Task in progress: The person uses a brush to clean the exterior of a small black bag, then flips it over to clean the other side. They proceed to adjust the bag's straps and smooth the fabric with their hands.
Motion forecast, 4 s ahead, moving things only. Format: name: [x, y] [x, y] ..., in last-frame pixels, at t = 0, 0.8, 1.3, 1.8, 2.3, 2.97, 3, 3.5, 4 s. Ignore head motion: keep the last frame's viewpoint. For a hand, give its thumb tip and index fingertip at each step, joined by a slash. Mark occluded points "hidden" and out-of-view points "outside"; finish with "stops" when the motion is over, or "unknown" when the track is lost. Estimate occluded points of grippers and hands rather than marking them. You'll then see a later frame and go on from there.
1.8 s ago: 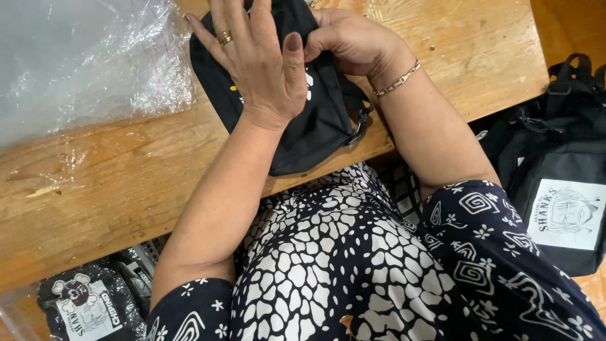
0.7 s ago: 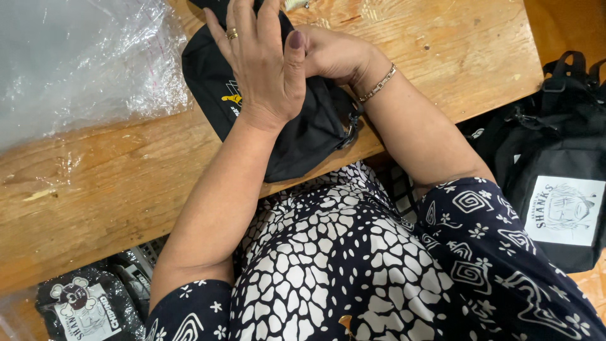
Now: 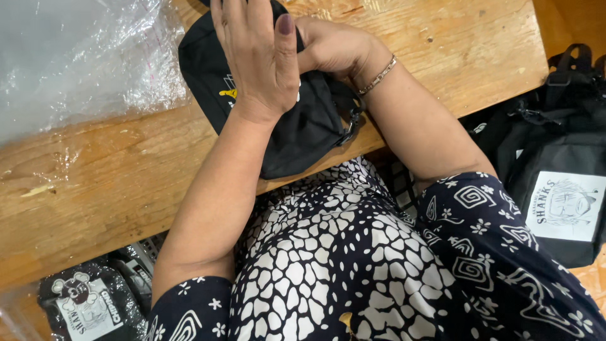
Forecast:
small black bag with yellow and white print: [267, 88] [269, 82] [270, 70] [273, 70] [275, 67] [273, 75] [273, 75] [271, 81] [273, 82]
left hand: [284, 29]/outside [283, 13]/outside [300, 14]/outside [309, 32]/outside [303, 42]/outside [306, 53]/[280, 7] [306, 54]/[280, 8] [298, 51]/[271, 11] [304, 69]/[279, 15]
right hand: [280, 78]/[265, 73] [283, 74]/[290, 62] [286, 57]/[273, 51] [281, 42]/outside [281, 42]/outside [294, 42]/[314, 24] [292, 41]/[314, 24] [290, 24]/[308, 26] [256, 44]/outside

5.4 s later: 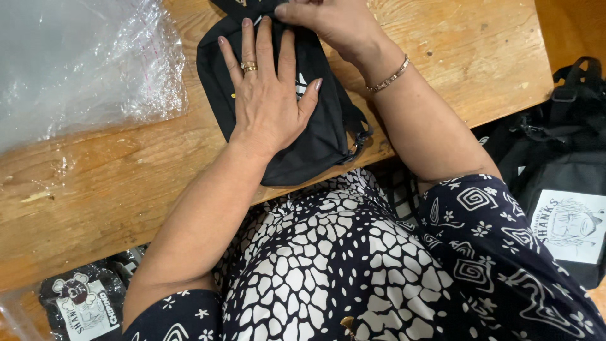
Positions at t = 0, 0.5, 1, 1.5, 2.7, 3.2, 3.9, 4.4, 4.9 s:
small black bag with yellow and white print: [277, 95] [274, 92] [273, 94] [273, 94] [293, 107] [292, 115] [294, 123] [294, 131] [294, 125]
left hand: [320, 78]/[287, 31] [328, 79]/[281, 27] [302, 75]/[278, 30] [301, 77]/[276, 31] [232, 24]/[231, 29] [235, 21]/[225, 45] [240, 34]/[221, 16] [256, 42]/[232, 34] [276, 50]/[260, 37]
right hand: [275, 15]/[310, 19] [273, 14]/[289, 14] [314, 80]/[325, 69] [307, 92]/[341, 77] [281, 49]/[271, 30] [267, 59]/[270, 40] [269, 67]/[264, 27] [268, 85]/[246, 44] [261, 66]/[260, 46]

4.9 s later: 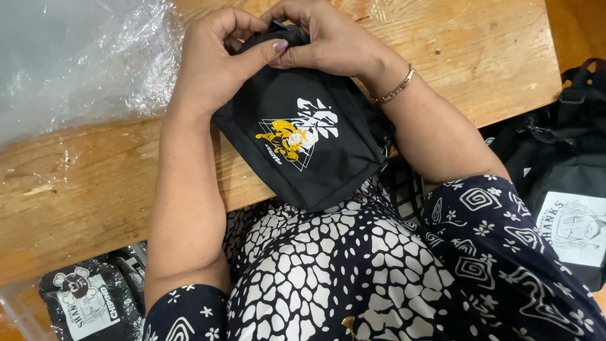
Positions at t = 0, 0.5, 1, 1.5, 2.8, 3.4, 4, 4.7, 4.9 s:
small black bag with yellow and white print: [300, 120] [303, 112] [290, 79] [298, 93] [298, 113] [299, 118] [293, 110] [291, 112] [288, 110]
left hand: [284, 43]/[268, 30] [260, 38]/[256, 42] [235, 42]/[229, 14] [234, 86]/[248, 53] [288, 62]/[269, 56] [292, 55]/[270, 49] [277, 48]/[258, 47] [267, 49]/[262, 43] [262, 51]/[258, 35]
right hand: [268, 59]/[267, 39] [305, 76]/[269, 30] [348, 58]/[321, 13] [331, 44]/[325, 10] [303, 37]/[300, 37] [290, 39]/[315, 52] [309, 46]/[299, 36] [274, 34]/[305, 46] [275, 48]/[290, 15]

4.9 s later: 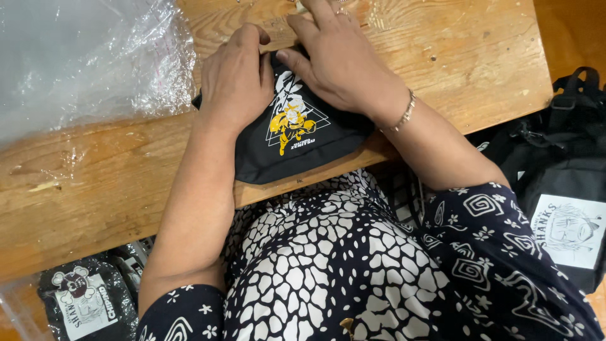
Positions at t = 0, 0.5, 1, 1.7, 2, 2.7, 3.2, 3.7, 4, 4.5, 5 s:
small black bag with yellow and white print: [290, 114] [288, 109] [287, 110] [289, 107] [288, 108] [283, 107] stops
left hand: [266, 56]/[262, 41] [264, 51]/[263, 51] [267, 47]/[255, 52] [267, 49]/[258, 50] [264, 46]/[254, 44] [306, 110]/[279, 50] [310, 111]/[273, 52] [321, 122]/[307, 67] [311, 114]/[306, 67] [309, 124]/[293, 65] [325, 154]/[289, 62]
right hand: [278, 54]/[293, 23] [264, 129]/[277, 56] [272, 117]/[284, 54] [275, 129]/[282, 68] [301, 111]/[316, 51] [302, 111]/[316, 52] [300, 112]/[315, 50] [302, 112]/[310, 54] [292, 94]/[282, 48] [281, 98]/[286, 39] [309, 96]/[317, 35]

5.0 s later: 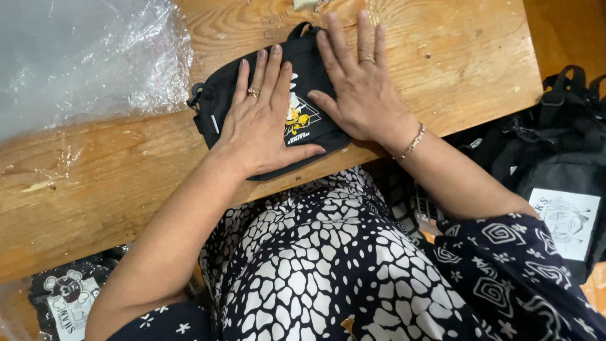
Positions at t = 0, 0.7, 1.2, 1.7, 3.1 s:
left hand: [324, 153]/[288, 62] [311, 64]/[273, 42] [298, 65]/[279, 51] [291, 62]/[282, 47] [280, 61]/[271, 34]
right hand: [307, 96]/[315, 36] [309, 30]/[298, 19] [295, 42]/[299, 47] [282, 38]/[301, 43] [278, 40]/[300, 54]

